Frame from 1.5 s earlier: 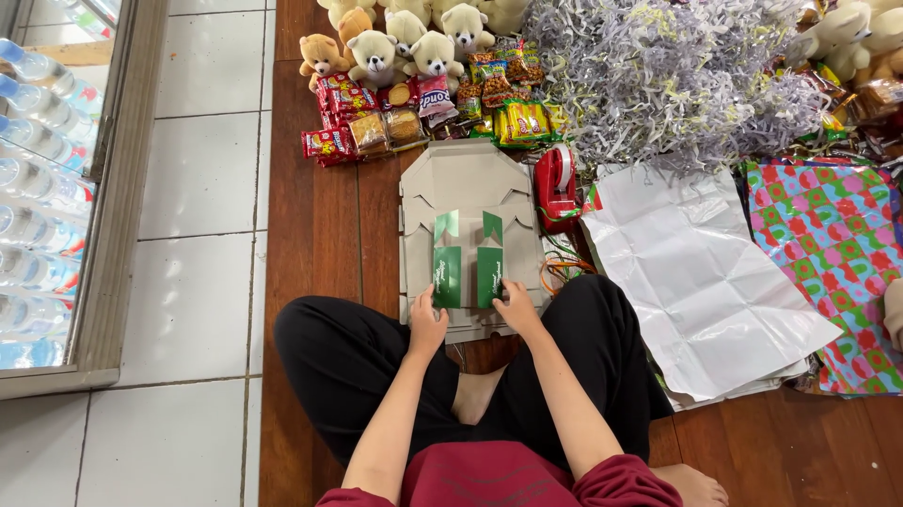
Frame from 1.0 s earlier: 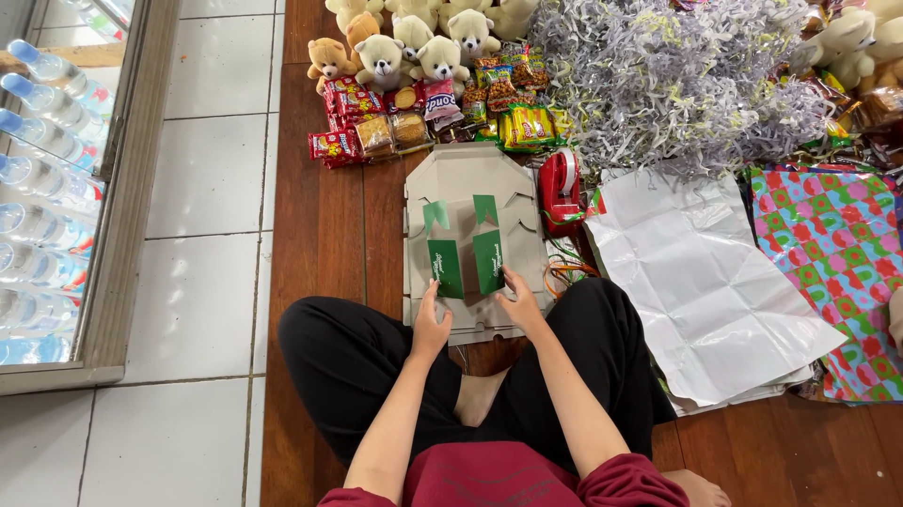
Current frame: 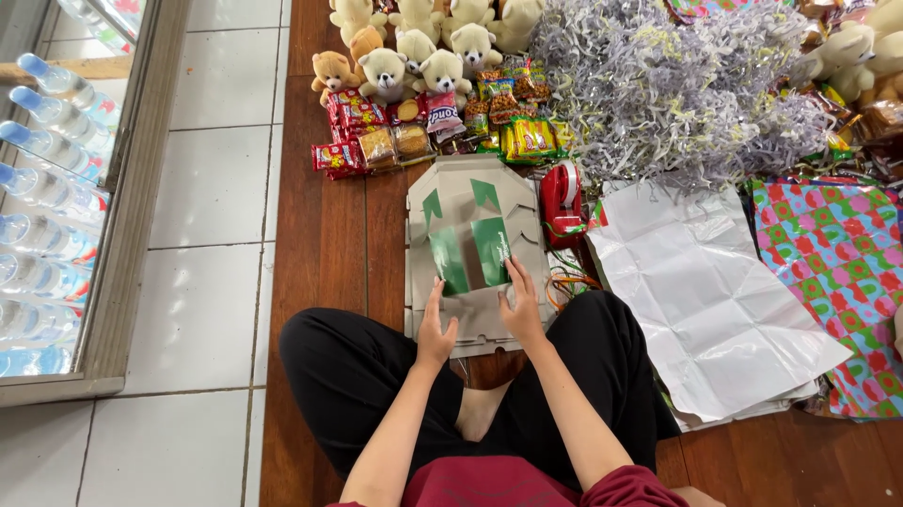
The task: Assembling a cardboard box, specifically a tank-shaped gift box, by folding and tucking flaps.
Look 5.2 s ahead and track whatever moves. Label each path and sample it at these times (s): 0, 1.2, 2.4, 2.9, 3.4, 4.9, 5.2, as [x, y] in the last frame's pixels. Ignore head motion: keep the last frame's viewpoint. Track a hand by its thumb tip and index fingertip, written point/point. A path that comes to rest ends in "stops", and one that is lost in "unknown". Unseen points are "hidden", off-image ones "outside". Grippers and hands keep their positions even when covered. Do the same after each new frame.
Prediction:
left hand: [452, 321]/[442, 281] [448, 312]/[441, 283] [431, 299]/[427, 294] [430, 297]/[429, 290] [436, 306]/[442, 298] [451, 308]/[448, 305] [439, 303]/[440, 301]
right hand: [499, 295]/[504, 259] [497, 294]/[486, 278] [450, 335]/[446, 308] [454, 313]/[449, 308] [456, 311]/[455, 315] [460, 307]/[459, 308] [451, 318]/[451, 300]

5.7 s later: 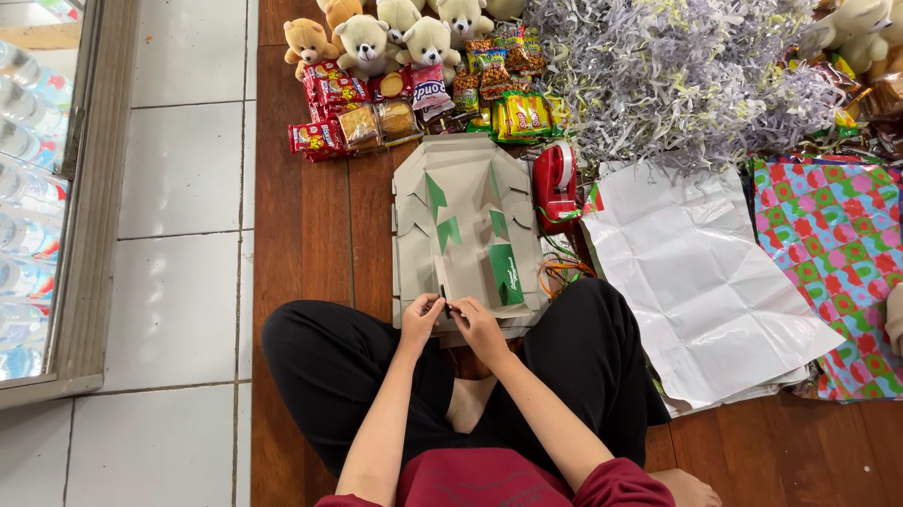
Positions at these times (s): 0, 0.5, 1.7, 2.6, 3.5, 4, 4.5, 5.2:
left hand: [442, 300]/[443, 300] [455, 305]/[438, 289] [432, 298]/[429, 282] stops
right hand: [453, 314]/[448, 304] [517, 281]/[500, 269] [486, 289]/[480, 284] [474, 296]/[474, 296] [490, 308]/[506, 278] [478, 312]/[495, 270] [483, 301]/[492, 276] [494, 291]/[504, 274]

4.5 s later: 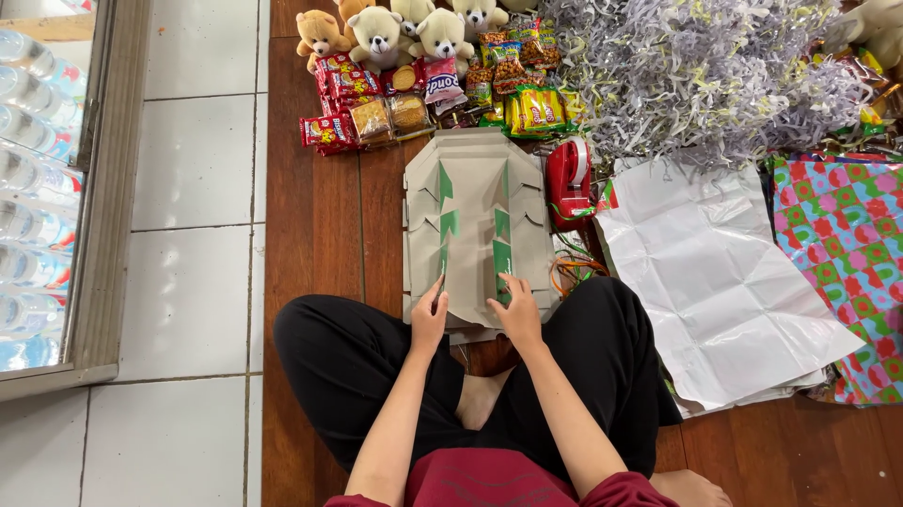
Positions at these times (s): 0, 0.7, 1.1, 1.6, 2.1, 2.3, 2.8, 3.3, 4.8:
right hand: [489, 300]/[499, 275] [501, 291]/[511, 275] [512, 281]/[509, 277] [520, 280]/[523, 279] [521, 282]/[537, 273] [522, 282]/[529, 273] [523, 281]/[532, 276] [519, 282]/[529, 282] [503, 271]/[507, 271]

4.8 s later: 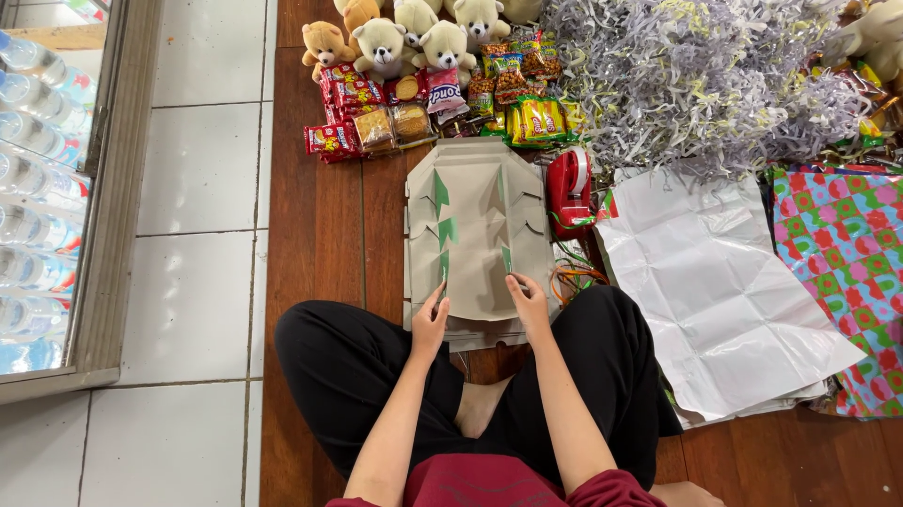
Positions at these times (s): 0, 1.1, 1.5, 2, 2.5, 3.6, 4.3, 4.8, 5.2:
left hand: [446, 301]/[444, 284] [447, 302]/[444, 284] [446, 302]/[444, 284] [446, 302]/[444, 285] [446, 302]/[442, 285] [443, 306]/[439, 290] [440, 309]/[438, 299] stops
right hand: [505, 276]/[510, 276] [509, 274]/[513, 274] [514, 273]/[516, 277] [511, 275]/[514, 276] [515, 276]/[515, 279] [524, 278]/[520, 282] [519, 290]/[521, 288] [524, 290]/[534, 281] [479, 267]/[480, 258]

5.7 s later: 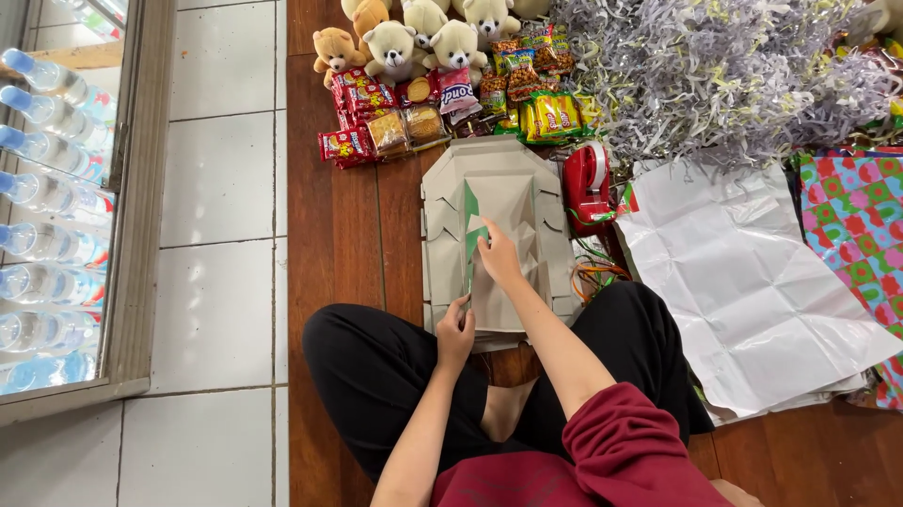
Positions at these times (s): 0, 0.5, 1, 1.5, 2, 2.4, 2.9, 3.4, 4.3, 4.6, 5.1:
left hand: [466, 310]/[470, 298] [463, 299]/[463, 286] [464, 297]/[464, 281] [466, 297]/[463, 279] [465, 299]/[462, 278] [463, 297]/[458, 281] [464, 298]/[462, 282] [462, 293]/[454, 281] [517, 262]/[516, 267] stops
right hand: [482, 240]/[485, 220] [480, 253]/[478, 242] [474, 263]/[475, 253] [471, 267]/[473, 261] [468, 281]/[468, 280] [470, 295]/[459, 283] [562, 272]/[557, 251] [542, 266]/[548, 261] [533, 284]/[537, 267] [534, 282]/[537, 267] [529, 281]/[530, 268]

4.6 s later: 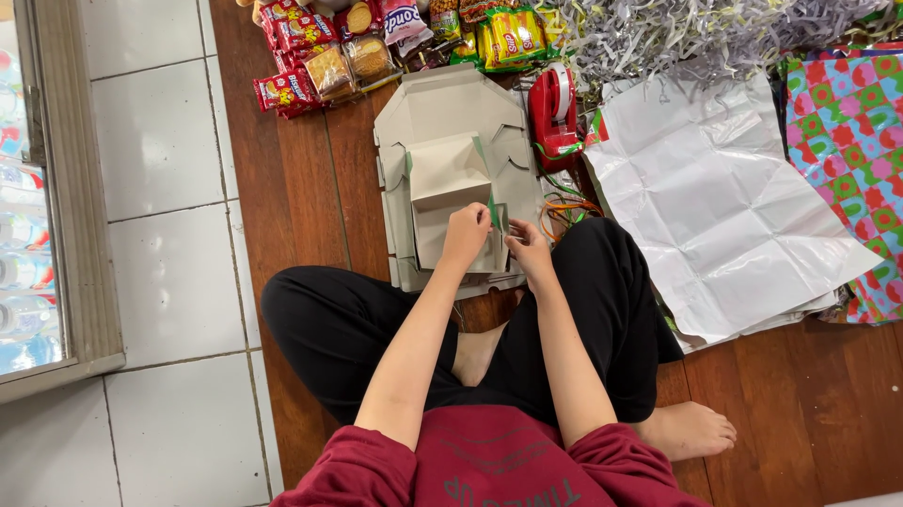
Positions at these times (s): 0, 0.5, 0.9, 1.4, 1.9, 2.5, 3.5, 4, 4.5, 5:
green and gray cardboard box: [454, 204] [455, 200] [452, 205] [446, 204] [448, 214] [439, 215] [442, 213] [440, 213] [453, 202] [457, 216]
left hand: [486, 212]/[490, 218] [489, 214]/[489, 223] [493, 222]/[491, 225] [484, 230]/[482, 222] [483, 247]/[485, 244] [487, 230]/[480, 241] [429, 223]/[436, 212] [414, 250]/[391, 237] [421, 245]/[411, 226] [425, 246]/[420, 238]
right hand: [506, 239]/[509, 221] [501, 237]/[502, 223] [500, 239]/[503, 225] [495, 240]/[499, 225] [493, 241]/[496, 230] [486, 242]/[488, 229] [489, 234]/[493, 225] [484, 238]/[491, 232] [499, 232]/[503, 227] [496, 229]/[498, 228]

